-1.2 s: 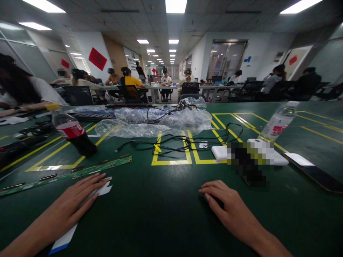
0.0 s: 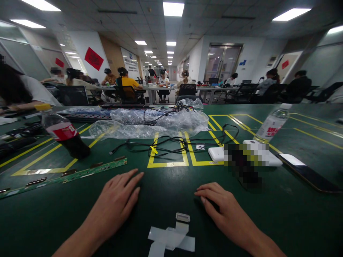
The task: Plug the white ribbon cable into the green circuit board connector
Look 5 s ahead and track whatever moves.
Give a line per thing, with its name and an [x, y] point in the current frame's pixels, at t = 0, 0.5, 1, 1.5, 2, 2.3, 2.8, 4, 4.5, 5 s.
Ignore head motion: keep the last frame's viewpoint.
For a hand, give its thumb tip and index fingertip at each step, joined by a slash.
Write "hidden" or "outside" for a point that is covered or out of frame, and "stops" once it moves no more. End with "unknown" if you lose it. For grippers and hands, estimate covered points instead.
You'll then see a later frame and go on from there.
white ribbon cable: [166, 239] [166, 239] [166, 239] [166, 239] [166, 239] [166, 239] [185, 242] [177, 218] [177, 212] [177, 212]
long green circuit board: [63, 178] [70, 182] [112, 185] [133, 189] [141, 192] [145, 192] [150, 191] [154, 189] stops
left hand: [136, 190]/[142, 176] [115, 185]/[108, 176] [136, 207]/[144, 187] [156, 217]/[164, 196] [172, 223]/[179, 195] [180, 228]/[184, 195] [176, 237]/[189, 210] [168, 214]/[179, 204] [174, 223]/[183, 199] [172, 220]/[182, 197]
right hand: [202, 198]/[192, 196] [202, 199]/[193, 197] [202, 198]/[192, 194] [198, 208]/[188, 191] [196, 209]/[185, 193] [196, 210]/[185, 192] [198, 209]/[185, 196] [200, 211]/[188, 195] [199, 210]/[186, 194] [199, 211]/[183, 195]

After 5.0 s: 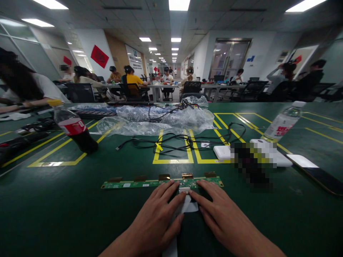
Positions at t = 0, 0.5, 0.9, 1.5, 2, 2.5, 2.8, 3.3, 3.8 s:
white ribbon cable: [183, 207] [182, 208] [180, 208] [179, 209] [179, 208] [179, 208] [180, 208] [175, 210] [94, 208]
long green circuit board: [163, 183] [163, 183] [163, 183] [163, 183] [163, 182] [163, 183] [163, 183] [156, 185] [98, 175]
left hand: [178, 215]/[188, 194] [175, 211]/[185, 191] [171, 212]/[183, 194] [170, 213]/[183, 195] [170, 214]/[182, 195] [172, 214]/[183, 194] [175, 211]/[183, 195] [173, 213]/[178, 191] [108, 191]/[116, 178]
right hand: [205, 208]/[189, 192] [204, 208]/[189, 195] [204, 208]/[188, 192] [205, 208]/[189, 194] [206, 208]/[189, 193] [203, 208]/[189, 192] [202, 209]/[188, 192] [206, 204]/[193, 193] [209, 199]/[197, 194]

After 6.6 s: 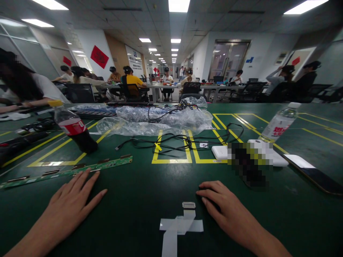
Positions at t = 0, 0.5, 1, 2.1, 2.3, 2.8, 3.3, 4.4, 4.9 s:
white ribbon cable: [176, 226] [176, 226] [176, 226] [176, 226] [180, 223] [181, 210] stops
long green circuit board: [67, 172] [72, 172] [81, 177] [170, 183] [170, 182] [169, 181] [170, 181] [168, 183] [164, 182]
left hand: [100, 194]/[97, 176] [101, 187]/[98, 171] [105, 186]/[105, 171] [172, 210]/[185, 195] [175, 215]/[189, 203] [174, 210]/[187, 192] [172, 213]/[186, 196] [173, 216]/[186, 196] [171, 209]/[184, 195]
right hand: [205, 199]/[196, 196] [205, 199]/[195, 195] [205, 200]/[196, 196] [201, 204]/[191, 191] [201, 205]/[191, 191] [202, 207]/[190, 196] [203, 207]/[191, 196] [204, 208]/[191, 195] [200, 203]/[189, 192]

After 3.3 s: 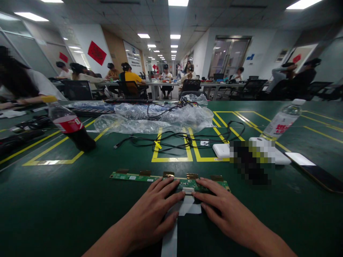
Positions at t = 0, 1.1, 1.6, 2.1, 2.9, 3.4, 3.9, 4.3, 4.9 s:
white ribbon cable: [182, 210] [181, 210] [181, 209] [178, 205] [93, 202] [84, 200] [67, 195] [69, 197] [174, 206]
long green circuit board: [170, 181] [168, 182] [164, 182] [162, 178] [82, 177] [80, 168] [53, 171] stops
left hand: [173, 214]/[187, 195] [173, 217]/[186, 195] [172, 209]/[185, 195] [168, 207]/[183, 192] [97, 192]/[106, 177] [93, 179]/[98, 168] [75, 173]/[76, 167] [82, 186]/[90, 178] [168, 221]/[177, 203]
right hand: [205, 207]/[192, 195] [206, 208]/[192, 194] [202, 203]/[190, 192] [201, 200]/[187, 189] [204, 195]/[193, 189] stops

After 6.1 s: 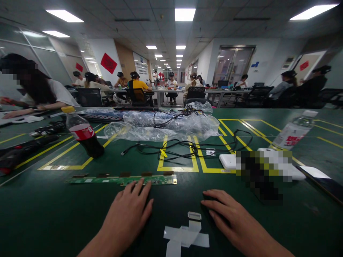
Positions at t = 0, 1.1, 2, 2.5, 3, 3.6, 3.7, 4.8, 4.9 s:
white ribbon cable: [181, 236] [183, 227] [183, 227] [183, 227] [183, 227] [182, 226] [182, 226] [180, 224] [175, 222]
long green circuit board: [123, 181] [166, 195] [170, 196] [170, 196] [170, 197] [170, 197] [170, 197] [169, 194] [167, 191]
left hand: [149, 198]/[149, 183] [172, 238]/[190, 212] [173, 235]/[189, 211] [172, 236]/[189, 211] [171, 233]/[189, 211] [172, 232]/[188, 210] [172, 234]/[189, 210] [171, 222]/[185, 206] [170, 219]/[181, 202]
right hand: [212, 213]/[201, 205] [217, 209]/[205, 198] [210, 224]/[194, 207] [210, 226]/[195, 208] [210, 226]/[195, 207] [212, 227]/[195, 209] [213, 226]/[195, 209] [212, 232]/[194, 210] [213, 229]/[195, 210]

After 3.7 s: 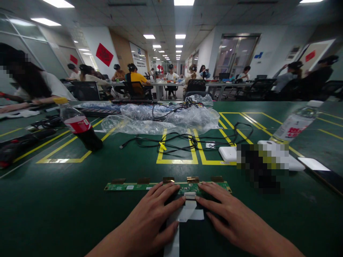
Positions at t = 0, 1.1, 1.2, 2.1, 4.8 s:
white ribbon cable: [181, 216] [179, 213] [174, 211] [73, 205] [183, 241]
long green circuit board: [168, 188] [167, 185] [165, 182] [77, 175] hidden
left hand: [171, 222]/[187, 200] [170, 211]/[184, 197] [169, 209]/[180, 193] [88, 180]/[97, 171] unknown
right hand: [211, 215]/[194, 199] [210, 220]/[193, 200] [211, 218]/[194, 200] [216, 196]/[205, 191] [215, 200]/[205, 193]

